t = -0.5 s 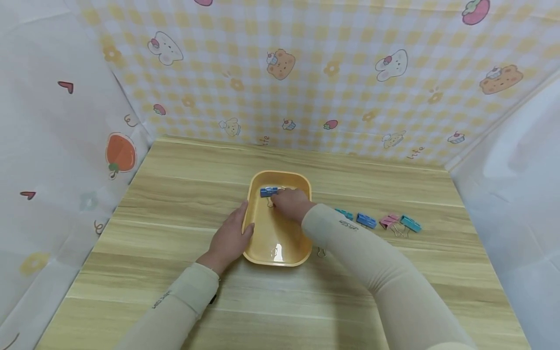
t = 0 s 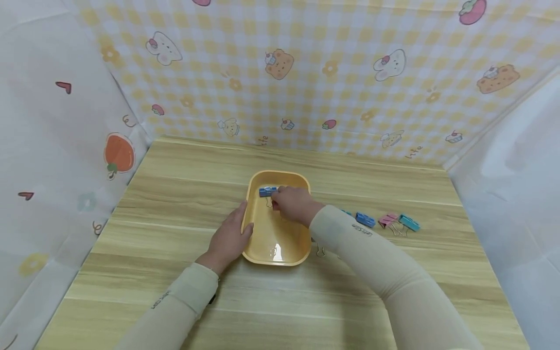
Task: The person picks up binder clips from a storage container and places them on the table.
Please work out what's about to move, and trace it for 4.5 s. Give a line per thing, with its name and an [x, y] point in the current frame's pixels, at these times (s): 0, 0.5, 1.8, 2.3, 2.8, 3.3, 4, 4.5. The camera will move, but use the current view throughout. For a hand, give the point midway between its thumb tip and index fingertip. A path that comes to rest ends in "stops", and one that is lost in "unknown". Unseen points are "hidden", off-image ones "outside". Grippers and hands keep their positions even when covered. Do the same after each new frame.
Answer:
pink binder clip: [276, 206] [281, 201] [316, 200] [329, 205] [337, 210] [350, 220] [359, 226] [362, 233]
right hand: [276, 210] [279, 203] [311, 204] [323, 209] [333, 214] [346, 222] [356, 231] [358, 237]

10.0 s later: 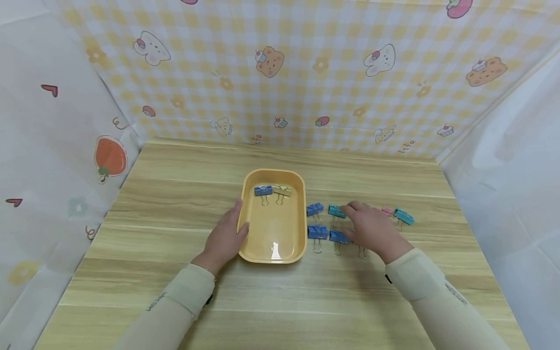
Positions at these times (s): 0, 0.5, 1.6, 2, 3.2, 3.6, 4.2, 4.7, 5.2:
right hand: [340, 221] [329, 212] [291, 194] [282, 192] [272, 193] [272, 193] [272, 193] [274, 195] [277, 198]

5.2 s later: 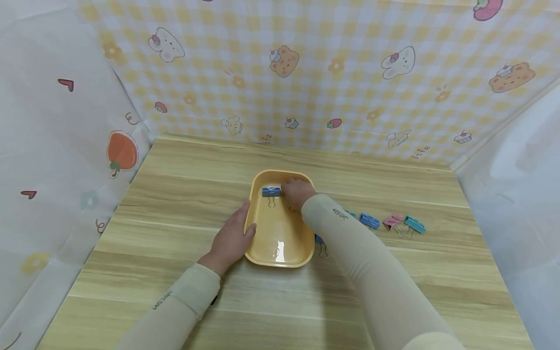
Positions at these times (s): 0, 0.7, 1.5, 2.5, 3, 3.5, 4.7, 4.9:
yellow binder clip: [284, 193] [285, 193] [285, 192] [293, 193] [300, 193] [312, 195] [346, 208] [351, 211]
right hand: [285, 199] [286, 203] [285, 199] [291, 194] [296, 194] [307, 197] [343, 207] [348, 210]

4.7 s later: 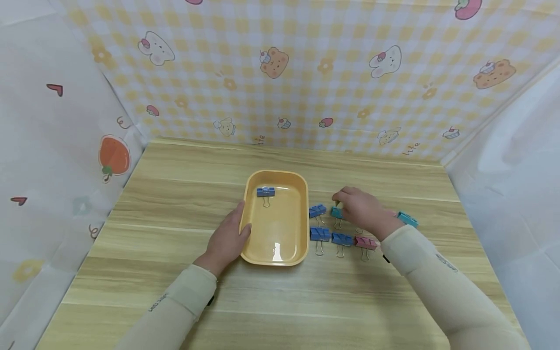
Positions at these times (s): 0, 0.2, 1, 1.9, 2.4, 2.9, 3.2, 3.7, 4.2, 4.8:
yellow binder clip: [339, 205] [344, 208] [366, 223] [381, 231] [383, 237] [385, 241] stops
right hand: [336, 205] [340, 207] [364, 224] [378, 231] [379, 239] [379, 245] stops

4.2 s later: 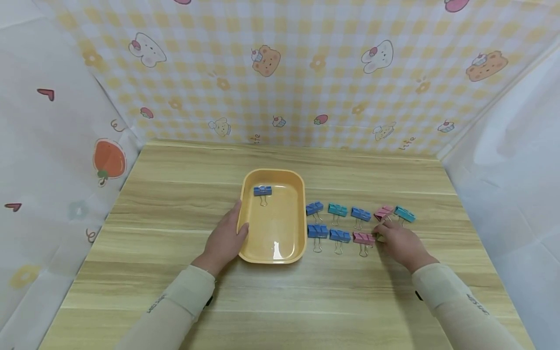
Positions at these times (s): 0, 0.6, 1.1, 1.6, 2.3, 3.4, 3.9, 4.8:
right hand: [375, 241] [375, 241] [380, 237] [375, 225] [338, 201] [274, 193] [257, 195] [250, 194]

